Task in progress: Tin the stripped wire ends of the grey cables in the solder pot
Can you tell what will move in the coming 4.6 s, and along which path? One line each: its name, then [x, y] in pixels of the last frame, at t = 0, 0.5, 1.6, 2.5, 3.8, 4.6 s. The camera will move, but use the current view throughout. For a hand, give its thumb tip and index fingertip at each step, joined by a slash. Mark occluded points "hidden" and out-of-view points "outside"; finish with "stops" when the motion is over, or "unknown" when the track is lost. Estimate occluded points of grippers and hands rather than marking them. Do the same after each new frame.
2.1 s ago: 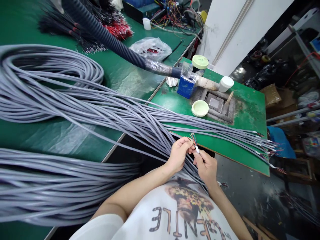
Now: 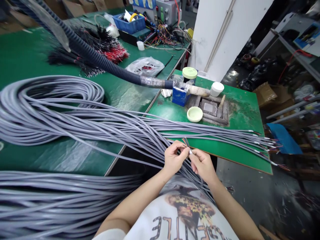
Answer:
grey cable with stripped wire ends: [192, 154] [200, 171] [212, 176] [212, 152] [217, 149] [212, 151]
left hand: [188, 149]/[187, 150] [189, 149]/[188, 149] [177, 135]/[177, 137] [185, 140]/[188, 137] stops
right hand: [190, 154]/[189, 160] [193, 150]/[190, 154] [203, 134]/[208, 141] [196, 113]/[198, 117] [213, 105]/[218, 109] [195, 112]/[198, 115]

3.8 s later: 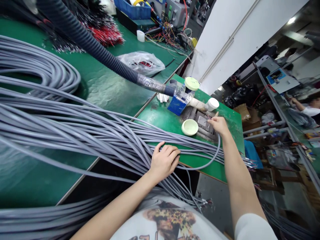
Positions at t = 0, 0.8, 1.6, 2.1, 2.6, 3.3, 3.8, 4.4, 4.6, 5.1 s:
grey cable with stripped wire ends: [206, 166] [203, 170] [205, 166] [207, 180] [210, 191] [201, 184] [198, 187] [191, 191] [192, 192] [188, 192]
left hand: [178, 156]/[181, 153] [178, 156]/[181, 153] [178, 156]/[180, 153] [183, 154]/[185, 151] [217, 211]/[225, 202] [193, 164]/[194, 163] [198, 173]/[200, 171] [194, 177]/[193, 176] [194, 177]/[193, 177] [191, 179]/[190, 179]
right hand: [208, 121]/[212, 125] [191, 125]/[193, 129] [207, 123]/[210, 126] [207, 134]/[211, 143] [194, 149]/[196, 156] [197, 168]/[194, 157] [199, 169]/[197, 158] [199, 158]/[198, 162] [193, 162]/[194, 167] [194, 154]/[190, 162]

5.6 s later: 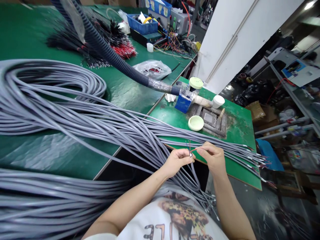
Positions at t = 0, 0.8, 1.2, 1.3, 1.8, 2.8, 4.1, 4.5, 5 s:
grey cable with stripped wire ends: [194, 172] [219, 175] [213, 165] [213, 164] [211, 164] [210, 147] [209, 170] [205, 169] [207, 161]
left hand: [194, 160]/[192, 160] [183, 149]/[187, 146] [176, 147]/[180, 144] [176, 146]/[180, 143] [176, 145]/[179, 143] [174, 143]/[177, 140] [202, 157]/[200, 158] stops
right hand: [198, 149]/[196, 151] [215, 127]/[212, 122] [206, 119]/[205, 117] [205, 119]/[203, 118] [204, 118]/[203, 117] [217, 110]/[216, 111] [207, 171]/[207, 173] [204, 170]/[205, 173] [201, 160]/[200, 159]

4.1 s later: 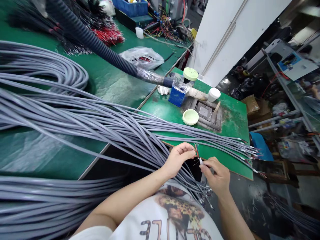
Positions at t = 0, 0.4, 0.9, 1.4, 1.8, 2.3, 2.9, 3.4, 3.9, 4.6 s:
grey cable with stripped wire ends: [202, 165] [199, 164] [201, 156] [201, 168] [212, 158] [208, 152] [209, 152] [217, 161] [218, 169] [217, 179]
left hand: [196, 153]/[194, 153] [197, 151]/[193, 152] [196, 152]/[192, 153] [201, 149]/[199, 149] [195, 145]/[198, 143] [194, 144]/[196, 144] [194, 145]/[196, 144] stops
right hand: [201, 165]/[201, 168] [198, 165]/[199, 168] [196, 154]/[194, 154] [203, 143]/[203, 147] [214, 118]/[216, 123] [209, 112]/[211, 114] [210, 111]/[213, 116] [219, 129]/[219, 139] [218, 140]/[219, 150] [226, 153]/[227, 165]

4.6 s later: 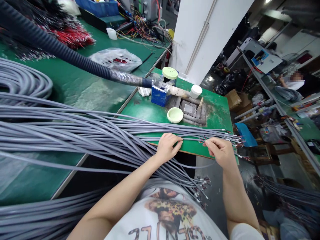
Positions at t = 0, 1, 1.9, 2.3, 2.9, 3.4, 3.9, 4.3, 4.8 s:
grey cable with stripped wire ends: [202, 167] [201, 142] [190, 155] [188, 159] [187, 163] [188, 165] [192, 173] stops
left hand: [182, 142]/[182, 142] [187, 145]/[187, 143] [183, 153]/[187, 147] [190, 157]/[188, 158] [183, 143]/[182, 146] [183, 142]/[182, 146] [186, 153]/[188, 152] [183, 142]/[184, 143] [184, 142]/[183, 146]
right hand: [208, 142]/[210, 154] [222, 144]/[218, 137] [194, 165]/[188, 165] [187, 163]/[186, 172] [186, 162]/[182, 167] [186, 161]/[182, 167] [190, 158]/[186, 165] [189, 159]/[185, 167] [187, 161]/[182, 168]

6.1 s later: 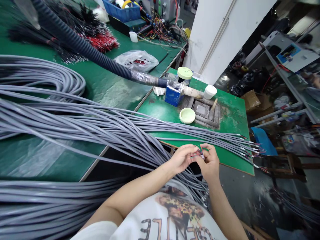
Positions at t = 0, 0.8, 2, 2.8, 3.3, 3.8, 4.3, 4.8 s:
grey cable with stripped wire ends: [202, 156] [200, 167] [205, 153] [206, 154] [202, 153] [202, 154] [206, 154] [206, 154]
left hand: [199, 149]/[198, 151] [194, 143]/[196, 141] [183, 138]/[185, 136] stops
right hand: [196, 154]/[201, 147] [202, 138]/[201, 141] [203, 106]/[205, 109] [206, 109]/[207, 112] [193, 109]/[197, 114] [191, 110]/[195, 115] [206, 108]/[208, 111] [206, 109]/[207, 112]

